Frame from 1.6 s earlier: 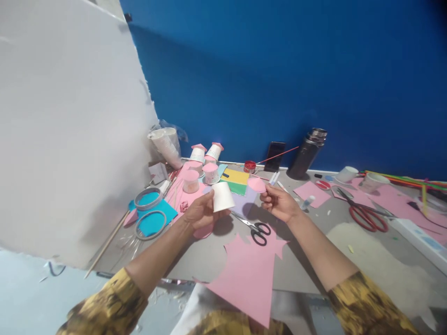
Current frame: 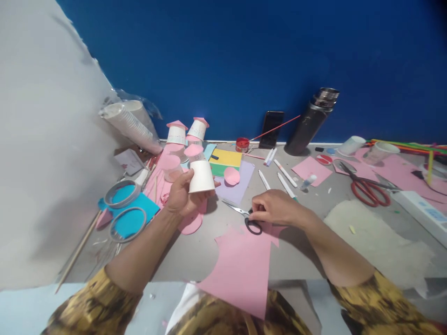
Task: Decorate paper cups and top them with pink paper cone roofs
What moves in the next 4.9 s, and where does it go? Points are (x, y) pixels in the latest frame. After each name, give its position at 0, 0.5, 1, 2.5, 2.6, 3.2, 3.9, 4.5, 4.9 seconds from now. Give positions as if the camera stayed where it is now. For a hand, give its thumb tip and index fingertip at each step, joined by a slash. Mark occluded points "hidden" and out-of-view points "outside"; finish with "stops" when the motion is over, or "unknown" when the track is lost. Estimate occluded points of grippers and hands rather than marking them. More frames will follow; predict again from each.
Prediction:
white paper cup: (201, 177) (199, 175) (195, 173) (201, 177) (203, 177) (213, 190) (230, 189) (221, 188) (223, 193)
white marker with purple end: (265, 181) (265, 181) (265, 181) (271, 180) (271, 179) (268, 177) (306, 162) (252, 205) (258, 207)
left hand: (195, 170)/(209, 168) (191, 166)/(208, 166) (185, 161)/(204, 162) (195, 167)/(210, 167) (195, 167)/(210, 166) (211, 182)/(222, 181) (225, 181)/(239, 181) (216, 176)/(232, 179) (218, 180)/(234, 184)
right hand: (253, 214)/(261, 216) (254, 224)/(261, 220) (264, 174)/(269, 184) (271, 184)/(266, 174) (271, 181)/(265, 174) (264, 175)/(259, 171) (294, 149)/(291, 152) (258, 195)/(258, 194) (260, 200)/(260, 201)

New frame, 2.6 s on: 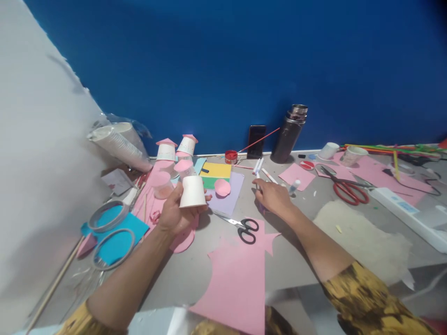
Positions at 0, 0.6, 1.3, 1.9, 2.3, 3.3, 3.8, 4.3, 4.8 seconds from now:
white paper cup: (193, 193) (204, 204) (220, 203) (211, 202) (214, 206) stops
white marker with purple end: (257, 189) (254, 186) (274, 170) (230, 213) (230, 215) (223, 221) (218, 222) (245, 188) (245, 199)
left hand: (185, 184)/(199, 182) (201, 197)/(212, 195) (214, 195)/(228, 194) (206, 191)/(221, 192) (208, 194)/(224, 197) stops
right hand: (260, 191)/(254, 184) (251, 186)/(247, 183) (270, 161)/(270, 163) (244, 204)/(244, 204) (246, 210)/(246, 210) (239, 212)/(240, 215) (238, 214)/(237, 214) (254, 202)/(244, 192) (267, 187)/(262, 181)

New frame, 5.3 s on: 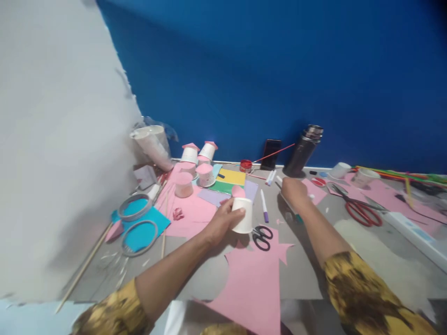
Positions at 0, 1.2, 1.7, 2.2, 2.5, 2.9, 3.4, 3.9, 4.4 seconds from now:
white paper cup: (242, 215) (243, 229) (243, 229) (244, 231) (244, 216) (233, 202) (233, 205) stops
white marker with peach tip: (280, 181) (249, 203) (291, 204) (292, 213) (300, 219) (283, 203) (269, 201) (263, 206) (260, 207)
white marker cap: hidden (238, 201) (216, 193) (220, 204) hidden hidden hidden hidden hidden
left hand: (247, 209)/(245, 207) (243, 209)/(242, 193) (215, 194)/(215, 200) (245, 244)/(241, 210) (248, 214)/(246, 207) (230, 188)/(242, 193) (229, 191)/(241, 194) (230, 192)/(241, 198) (231, 192)/(240, 200)
right hand: (278, 189)/(282, 186) (250, 207)/(248, 212) (288, 206)/(282, 212) (275, 215)/(273, 211) (298, 217)/(273, 200) (292, 225)/(255, 184) (262, 204)/(260, 206) (255, 210)/(253, 212) (252, 212)/(251, 212)

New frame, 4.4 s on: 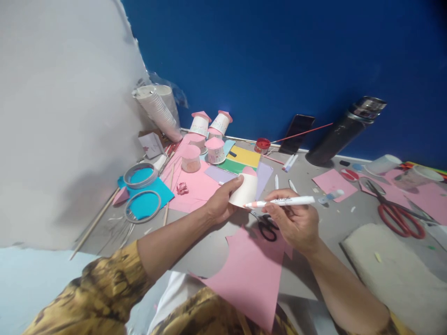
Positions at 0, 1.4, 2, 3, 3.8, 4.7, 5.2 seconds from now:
white marker with peach tip: (280, 202) (284, 204) (280, 209) (286, 205) (288, 203) (290, 202) (293, 201)
right hand: (266, 204)/(264, 203) (267, 204)/(266, 201) (263, 208)/(263, 208) (269, 204)/(265, 201) (271, 201)/(270, 199) (273, 199)/(272, 198) (275, 198)/(273, 198)

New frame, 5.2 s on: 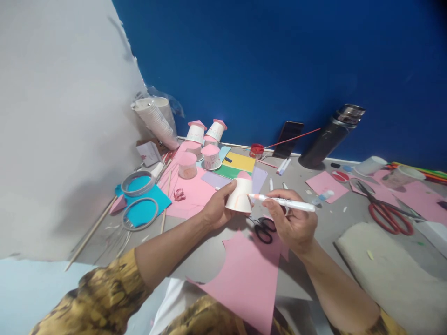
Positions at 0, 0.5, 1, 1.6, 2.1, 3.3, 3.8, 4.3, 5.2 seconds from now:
white marker with peach tip: (283, 202) (284, 203) (284, 203) (283, 207) (283, 210) (285, 206) (284, 206) (285, 209) (288, 211)
right hand: (266, 200)/(265, 200) (267, 201)/(266, 200) (268, 200)/(267, 201) (268, 203)/(265, 205) (267, 206)/(264, 209) (269, 201)/(267, 203) (268, 200)/(266, 204) (268, 204)/(266, 207) (273, 208)/(270, 209)

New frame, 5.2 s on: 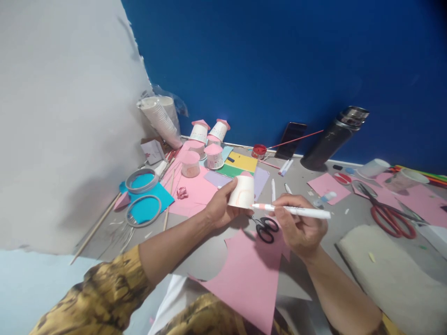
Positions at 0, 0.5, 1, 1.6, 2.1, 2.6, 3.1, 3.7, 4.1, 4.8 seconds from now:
white marker with peach tip: (291, 210) (288, 204) (288, 207) (283, 211) (287, 209) (286, 207) (287, 210) (283, 211) stops
right hand: (276, 206)/(273, 207) (274, 203)/(273, 202) (270, 205)/(270, 206) (268, 206)/(267, 210) (272, 205)/(270, 209) (272, 204)/(271, 209) (271, 206)/(268, 211) stops

